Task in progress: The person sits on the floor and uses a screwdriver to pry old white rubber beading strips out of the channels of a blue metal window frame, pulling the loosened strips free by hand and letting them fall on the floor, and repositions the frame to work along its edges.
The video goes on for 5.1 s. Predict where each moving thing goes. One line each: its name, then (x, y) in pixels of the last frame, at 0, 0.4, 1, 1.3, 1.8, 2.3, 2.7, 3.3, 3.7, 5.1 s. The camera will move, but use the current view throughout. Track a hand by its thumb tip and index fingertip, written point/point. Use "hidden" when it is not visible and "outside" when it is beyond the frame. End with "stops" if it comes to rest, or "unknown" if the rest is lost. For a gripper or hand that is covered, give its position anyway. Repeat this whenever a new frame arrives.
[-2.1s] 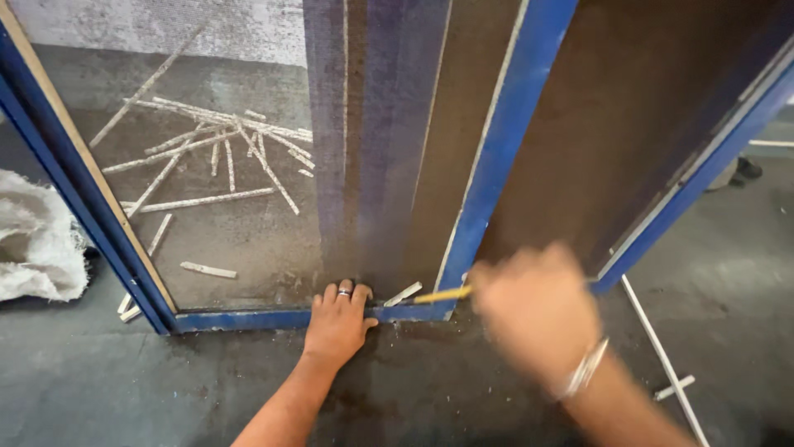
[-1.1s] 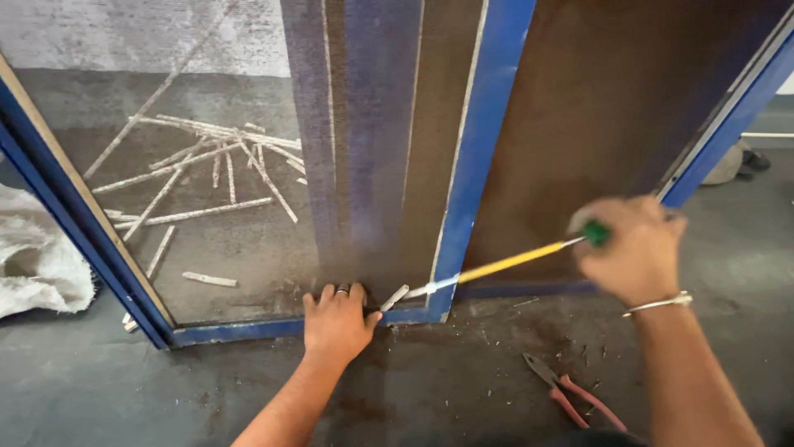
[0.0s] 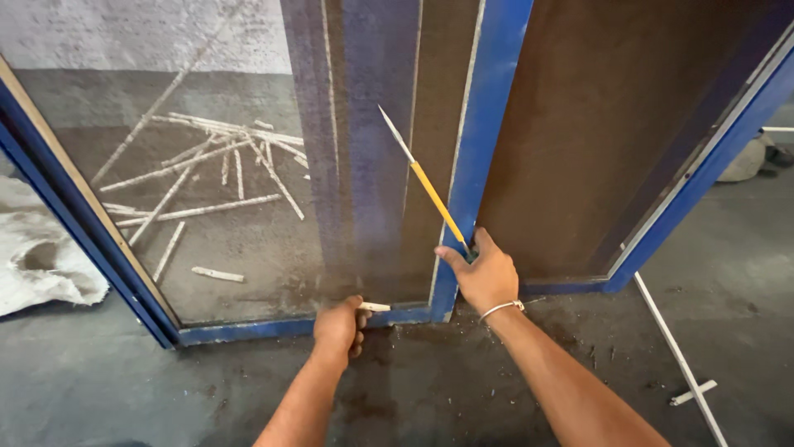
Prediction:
short white beading strip: (373, 307) (368, 293) (374, 304) (373, 305) (371, 307) (371, 307) (366, 287) (374, 297) (380, 304) (368, 312)
left hand: (357, 295)/(366, 315) (388, 295)/(377, 298) (372, 295)/(359, 304) (386, 293)/(376, 295) (355, 297)/(343, 305) (356, 305)/(332, 310) (403, 292)/(388, 301) (410, 294)/(397, 293) (371, 291)/(362, 287) (371, 312)/(369, 343)

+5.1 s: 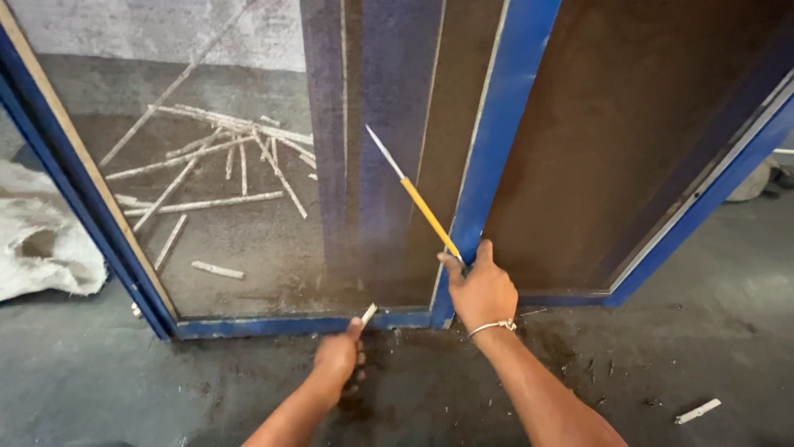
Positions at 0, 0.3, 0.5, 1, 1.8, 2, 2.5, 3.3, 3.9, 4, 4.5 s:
yellow screwdriver with green handle: (429, 215) (432, 213) (437, 214) (455, 217) (606, 45) (609, 65) (615, 102) (604, 304) (371, 323) (351, 288) (172, 238)
blue metal window frame with pane: (279, 147) (290, 137) (305, 140) (309, 140) (316, 84) (281, 140) (301, 185) (333, 172) stops
short white beading strip: (367, 315) (286, 374) (225, 360) (32, 316) (32, 316) (32, 316) hidden hidden hidden hidden hidden
left hand: (370, 315)/(367, 347) (265, 371)/(249, 370) (96, 313)/(74, 309) (52, 168)/(92, 158) (191, 231)/(221, 226) (299, 288)/(321, 293) (344, 310)/(357, 333) (341, 308)/(351, 313) (388, 333)/(395, 331) (361, 298)/(371, 295) (184, 254)/(206, 245)
right hand: (442, 255)/(477, 257) (442, 254)/(476, 254) (443, 254)/(477, 255) (453, 261)/(478, 254) (579, 97)/(614, 46) unknown

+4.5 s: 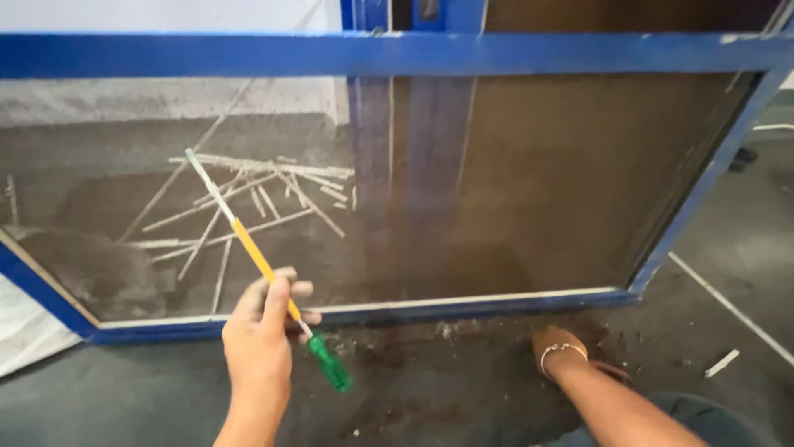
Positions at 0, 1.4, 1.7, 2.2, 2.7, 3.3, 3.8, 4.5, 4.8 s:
yellow screwdriver with green handle: (264, 267) (371, 303) (432, 277) (438, 270) (450, 264) (458, 252) (461, 247) (462, 256) (465, 258)
red-handled pliers: (603, 369) (527, 334) (539, 301) (531, 301) (564, 252) (531, 200) (531, 199) (579, 350) (579, 350)
left hand: (280, 280)/(291, 270) (369, 267)/(374, 284) (444, 243)/(426, 273) (455, 242)/(436, 268) (480, 247)/(465, 272) (486, 243)/(474, 261) (486, 239)/(476, 252) (402, 307)/(409, 326) (403, 307)/(410, 324)
right hand: (535, 356)/(537, 342) (555, 347)/(546, 329) (551, 324)/(550, 305) (543, 323)/(537, 307) (564, 265)/(560, 252) (537, 208)/(538, 196) (536, 214)/(538, 205) (539, 308)/(542, 291) (465, 215)/(467, 194)

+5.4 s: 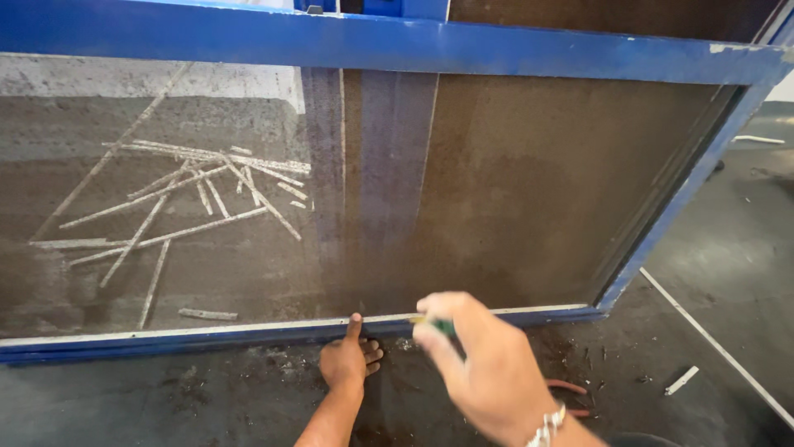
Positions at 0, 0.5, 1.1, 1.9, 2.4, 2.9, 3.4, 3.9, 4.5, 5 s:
yellow screwdriver with green handle: (426, 322) (427, 384) (476, 342) (470, 333) (465, 333) (436, 333) (485, 323) (323, 337) (326, 344) (368, 336)
long white beading strip: (323, 323) (323, 323) (323, 323) (323, 323) (335, 316) (341, 316) (341, 317) (341, 317) (343, 318) (365, 326)
left hand: (357, 316)/(366, 340) (358, 315)/(366, 340) (364, 320)/(367, 339) (361, 318)/(363, 340) (362, 321)/(364, 341) (363, 322)/(364, 341) (365, 318)/(365, 340) (367, 318)/(370, 333) (367, 320)/(368, 338) (400, 319)/(398, 327)
right hand: (426, 335)/(432, 308) outside/(434, 419) (544, 395)/(524, 363) (512, 345)/(523, 347) (505, 346)/(514, 349) (475, 345)/(485, 342) (555, 344)/(541, 319) (379, 359)/(364, 335) (368, 361)/(356, 349) (417, 348)/(399, 324)

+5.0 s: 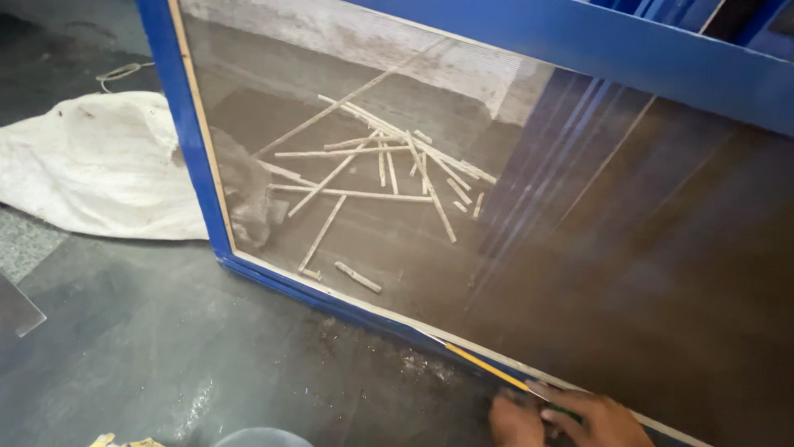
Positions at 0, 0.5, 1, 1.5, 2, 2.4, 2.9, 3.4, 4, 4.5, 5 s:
yellow screwdriver with green handle: (488, 368) (525, 374) (511, 373) (478, 355) (475, 360) (469, 357) (453, 351) (463, 352) (437, 325) (465, 347) (441, 330)
long white beading strip: (490, 356) (492, 352) (499, 358) (498, 353) (500, 356) (509, 357) (509, 357) (532, 354) (636, 386) (558, 352) (530, 420)
left hand: (535, 370)/(526, 376) (462, 390)/(452, 374) (277, 284)/(254, 251) (276, 291)/(256, 252) (277, 305)/(260, 268) (282, 299)/(267, 261) (281, 296)/(268, 260) (284, 298)/(259, 257) (291, 298)/(259, 254) (293, 296)/(259, 258) (290, 300)/(258, 267)
right hand: (546, 412)/(530, 374) (575, 412)/(584, 387) (566, 411)/(576, 396) (560, 406)/(574, 391) (532, 396)/(540, 379) (526, 393)/(533, 366) (522, 397)/(539, 388) (519, 386)/(526, 364) (483, 329)/(491, 332) (527, 377)/(528, 352) (498, 352)/(491, 329)

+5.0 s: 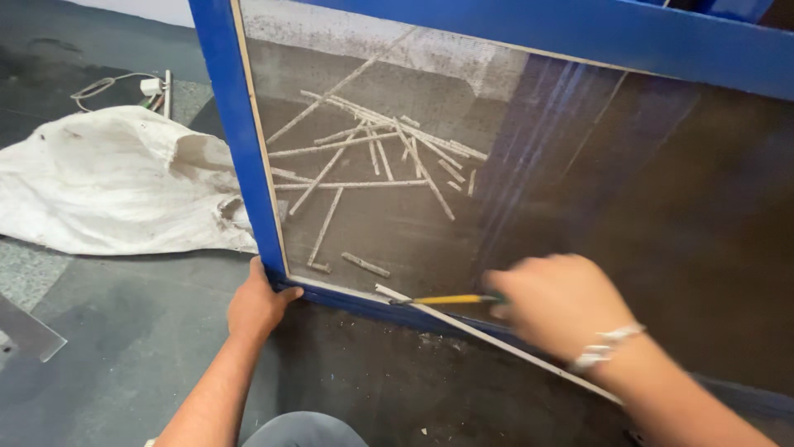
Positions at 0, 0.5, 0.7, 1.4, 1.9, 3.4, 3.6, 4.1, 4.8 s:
yellow screwdriver with green handle: (449, 299) (469, 319) (468, 327) (460, 316) (463, 326) (508, 368) (490, 374) (483, 362) (479, 377)
long white beading strip: (540, 363) (522, 330) (540, 350) (541, 331) (541, 331) (524, 346) (529, 350) (527, 350) (571, 385)
broken white beading piece: (336, 289) (336, 289) (336, 289) (336, 289) (336, 289) (346, 281) (342, 279) (329, 239) (258, 229)
left hand: (300, 292)/(263, 264) (301, 291)/(263, 258) (301, 292)/(262, 258) (301, 289)/(261, 258) (302, 293)/(263, 262) (321, 291)/(291, 282) (370, 278)/(352, 283) (337, 221)/(350, 231) (238, 216)/(247, 221)
right hand: (504, 312)/(494, 293) (527, 341)/(525, 321) (526, 359)/(528, 341) (522, 345)/(515, 325) (517, 347)/(513, 326) (562, 391)/(556, 370) (548, 395)/(544, 376) (552, 384)/(542, 362) (547, 381)/(538, 369)

